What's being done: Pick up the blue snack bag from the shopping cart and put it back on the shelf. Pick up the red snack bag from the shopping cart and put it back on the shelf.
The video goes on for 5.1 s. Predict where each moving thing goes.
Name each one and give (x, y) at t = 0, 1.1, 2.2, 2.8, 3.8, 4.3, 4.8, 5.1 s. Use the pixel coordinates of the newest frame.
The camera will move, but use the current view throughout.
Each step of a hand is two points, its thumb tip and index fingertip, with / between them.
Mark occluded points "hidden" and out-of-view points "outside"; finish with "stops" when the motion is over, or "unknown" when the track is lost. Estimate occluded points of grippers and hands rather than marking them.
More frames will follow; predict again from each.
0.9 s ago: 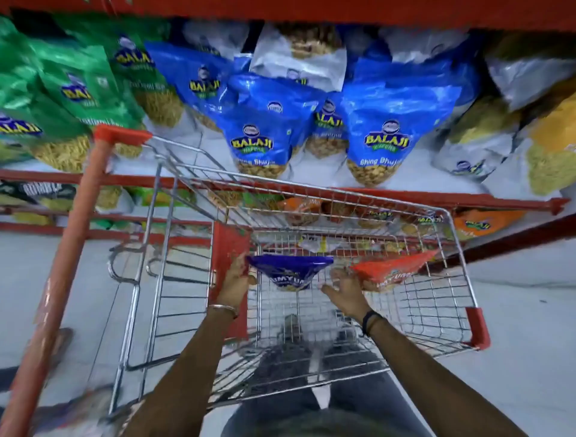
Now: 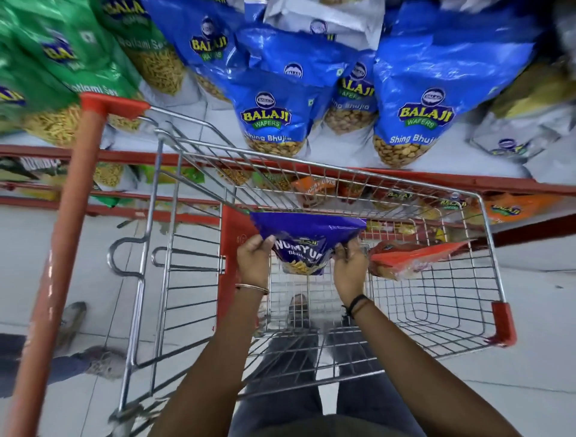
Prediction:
dark blue Numyums snack bag: (304, 243) hidden outside outside stops
red Numyums snack bag: (412, 259) (412, 259) (412, 259) (412, 259) (403, 254) (530, 190) hidden hidden

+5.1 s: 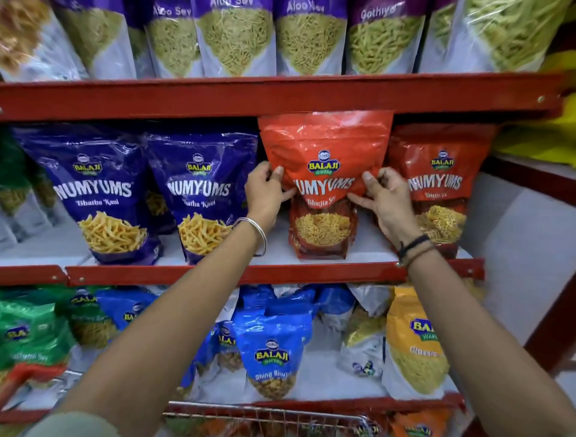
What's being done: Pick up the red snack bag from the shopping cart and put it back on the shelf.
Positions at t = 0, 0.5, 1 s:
left hand: (280, 169)/(285, 168) (287, 190)/(285, 193) (277, 213)/(291, 210)
right hand: (363, 176)/(369, 181) (359, 186)/(355, 187) (374, 212)/(346, 229)

